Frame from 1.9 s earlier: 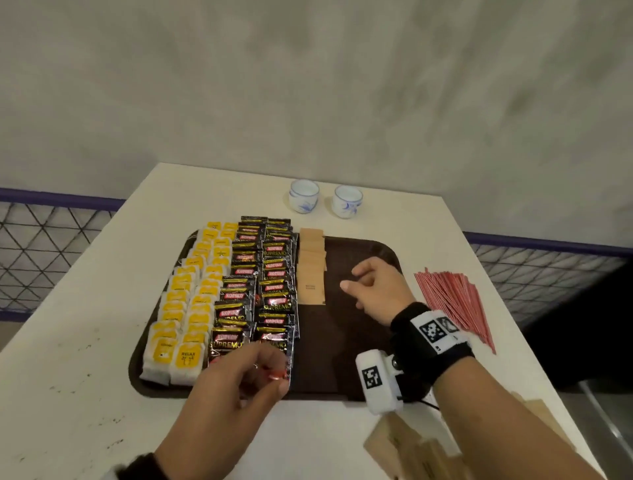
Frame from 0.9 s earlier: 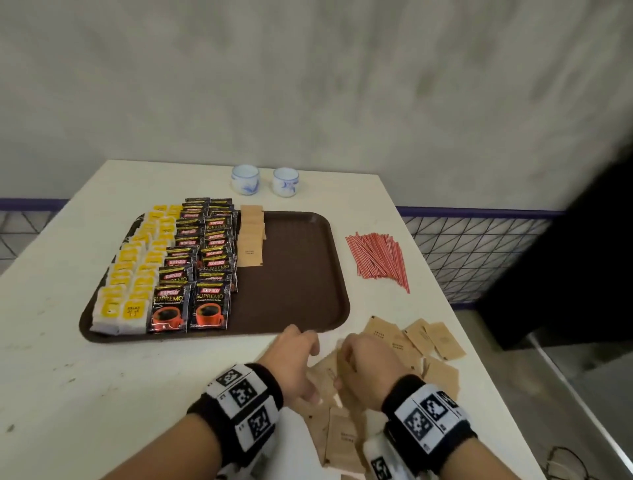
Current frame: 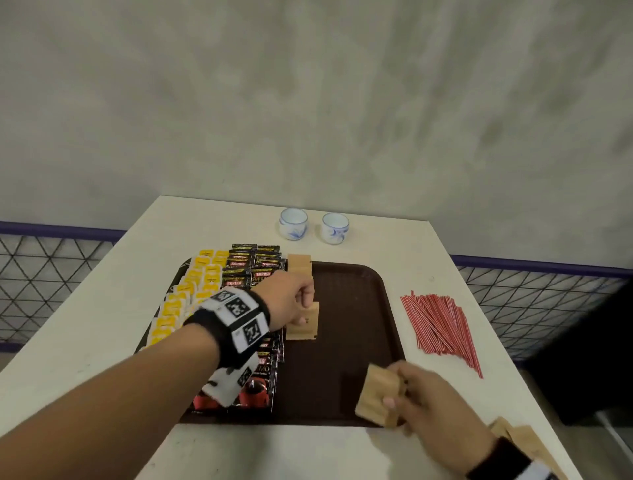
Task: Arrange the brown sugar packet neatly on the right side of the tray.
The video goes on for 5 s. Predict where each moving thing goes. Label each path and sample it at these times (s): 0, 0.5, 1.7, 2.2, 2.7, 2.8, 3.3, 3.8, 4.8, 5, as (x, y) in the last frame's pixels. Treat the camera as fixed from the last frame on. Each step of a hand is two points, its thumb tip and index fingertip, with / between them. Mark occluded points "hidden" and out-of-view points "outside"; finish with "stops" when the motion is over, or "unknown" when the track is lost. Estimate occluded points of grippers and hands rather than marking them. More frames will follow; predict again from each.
brown sugar packet: (379, 395) (317, 338) (297, 336) (297, 336) (297, 336) (297, 336) hidden hidden hidden hidden
brown sugar packet: hidden hidden hidden outside outside outside (306, 360) (295, 354) hidden hidden
brown sugar packet: hidden hidden hidden outside outside outside (430, 439) (322, 368) (303, 359) (304, 358)
left hand: (304, 318)/(308, 308) (294, 319)/(299, 303) (283, 355)/(273, 346) outside outside outside (308, 351)/(311, 341) (286, 328)/(296, 320) (301, 373)/(296, 337) (307, 375)/(294, 332)
right hand: (384, 397)/(379, 395) (321, 337)/(327, 322) (325, 307)/(337, 293) outside outside outside (439, 447)/(426, 433) (325, 363)/(333, 343) (304, 352)/(316, 333) (309, 352)/(321, 335)

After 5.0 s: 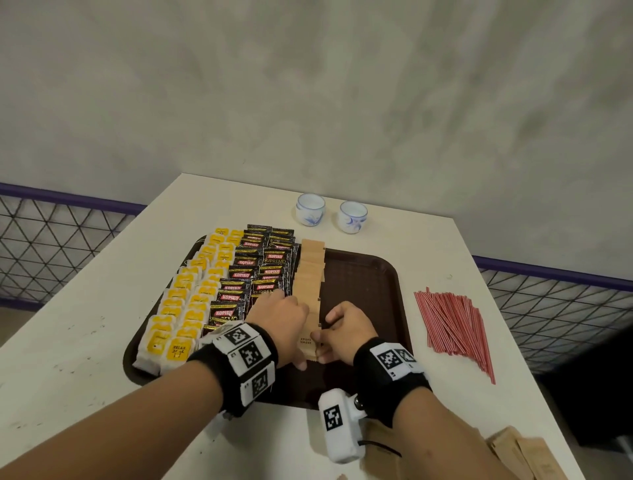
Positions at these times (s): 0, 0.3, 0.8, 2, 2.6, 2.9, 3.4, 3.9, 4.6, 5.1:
brown sugar packet: (380, 448) (380, 448) (380, 448) (380, 448) (380, 448) (380, 448) (387, 454) (388, 458) (300, 358) (310, 327)
brown sugar packet: hidden hidden hidden outside outside outside (422, 474) (427, 473) (338, 388) (301, 366)
left hand: (310, 360)/(301, 316) (309, 359)/(303, 316) (317, 356)/(312, 307) (315, 355)/(317, 320) (313, 361)/(312, 333) (314, 364)/(312, 334) (393, 441)/(425, 408) (393, 445)/(398, 440) (304, 341)/(328, 318) (307, 336)/(321, 308)
right hand: (315, 338)/(328, 322) (332, 339)/(337, 317) (385, 339)/(387, 311) outside outside outside outside/(411, 442) (436, 471)/(428, 470) (354, 378)/(355, 362) (319, 356)/(317, 348)

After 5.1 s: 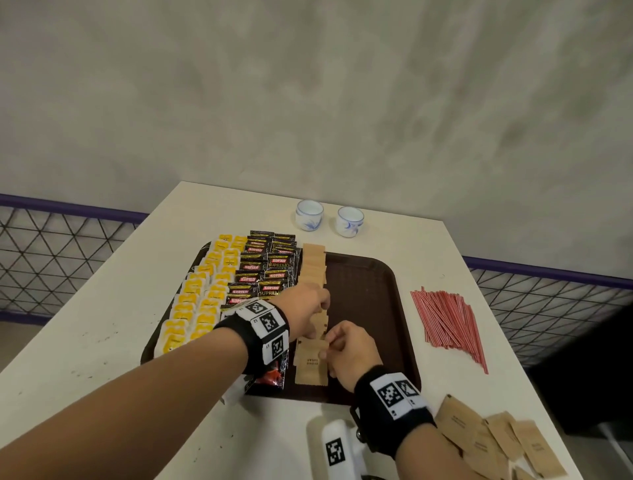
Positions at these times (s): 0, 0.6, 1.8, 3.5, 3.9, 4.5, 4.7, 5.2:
brown sugar packet: hidden hidden hidden outside (390, 458) (311, 358) (309, 366) hidden
brown sugar packet: (316, 327) (312, 337) (310, 335) (313, 346) (313, 346) hidden hidden hidden
brown sugar packet: hidden hidden hidden hidden hidden (286, 401) (297, 361) (305, 369)
left hand: (314, 334)/(326, 308) (312, 365)/(318, 315) (305, 372)/(295, 326) outside outside (291, 399)/(302, 398) (296, 363)/(300, 348) (307, 379)/(310, 340)
right hand: (326, 353)/(325, 345) (322, 345)/(329, 333) (326, 339)/(317, 326) outside (393, 464)/(381, 459) (316, 363)/(322, 345) (313, 362)/(322, 342) (328, 355)/(324, 344)

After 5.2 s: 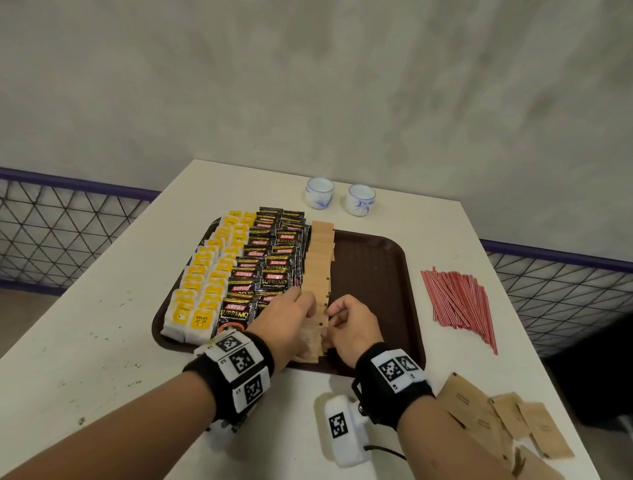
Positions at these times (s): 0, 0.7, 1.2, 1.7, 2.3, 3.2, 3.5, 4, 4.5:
brown sugar packet: hidden hidden (455, 471) (457, 461) (365, 352) (325, 302) (318, 301) (363, 262) hidden
brown sugar packet: hidden hidden outside outside (504, 374) (344, 239) (344, 236) (346, 229) (346, 229)
left hand: (310, 351)/(314, 313) (318, 352)/(314, 322) (447, 437)/(441, 401) outside/(447, 430) (365, 334)/(381, 331) (319, 280)/(323, 263) (310, 276)/(315, 258) (332, 282)/(327, 253) unknown
right hand: (332, 329)/(328, 317) (340, 324)/(333, 316) outside/(569, 466) outside (511, 379)/(501, 359) (348, 236)/(351, 225) (349, 223)/(353, 217) (363, 254)/(364, 242) unknown

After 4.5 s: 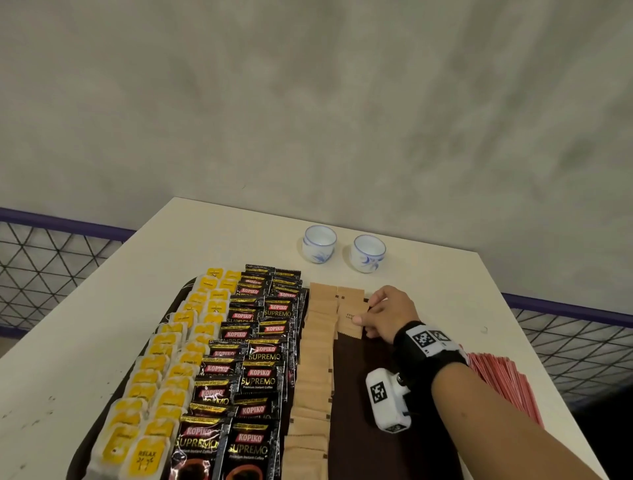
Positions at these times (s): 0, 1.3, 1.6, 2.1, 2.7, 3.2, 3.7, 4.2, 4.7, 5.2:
brown sugar packet: hidden outside outside outside outside (360, 322) (351, 325) (346, 328) (346, 328) hidden
brown sugar packet: hidden outside outside outside outside (334, 477) (322, 465) (340, 434) (358, 333) (349, 332)

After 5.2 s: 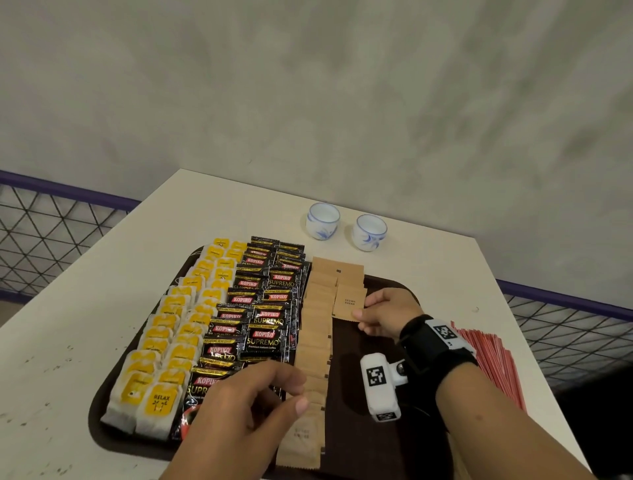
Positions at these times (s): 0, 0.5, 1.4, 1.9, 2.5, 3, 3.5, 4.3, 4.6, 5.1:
brown sugar packet: (349, 303) (349, 305) (374, 343) (374, 343) hidden hidden hidden hidden hidden hidden
brown sugar packet: hidden hidden outside outside hidden hidden (337, 315) hidden hidden hidden
brown sugar packet: outside outside outside hidden hidden hidden hidden (359, 327) (357, 326) (352, 326)
left hand: (305, 409)/(310, 376) (308, 414)/(314, 380) outside outside unknown
right hand: (355, 317)/(363, 305) (352, 315)/(368, 305) outside unknown

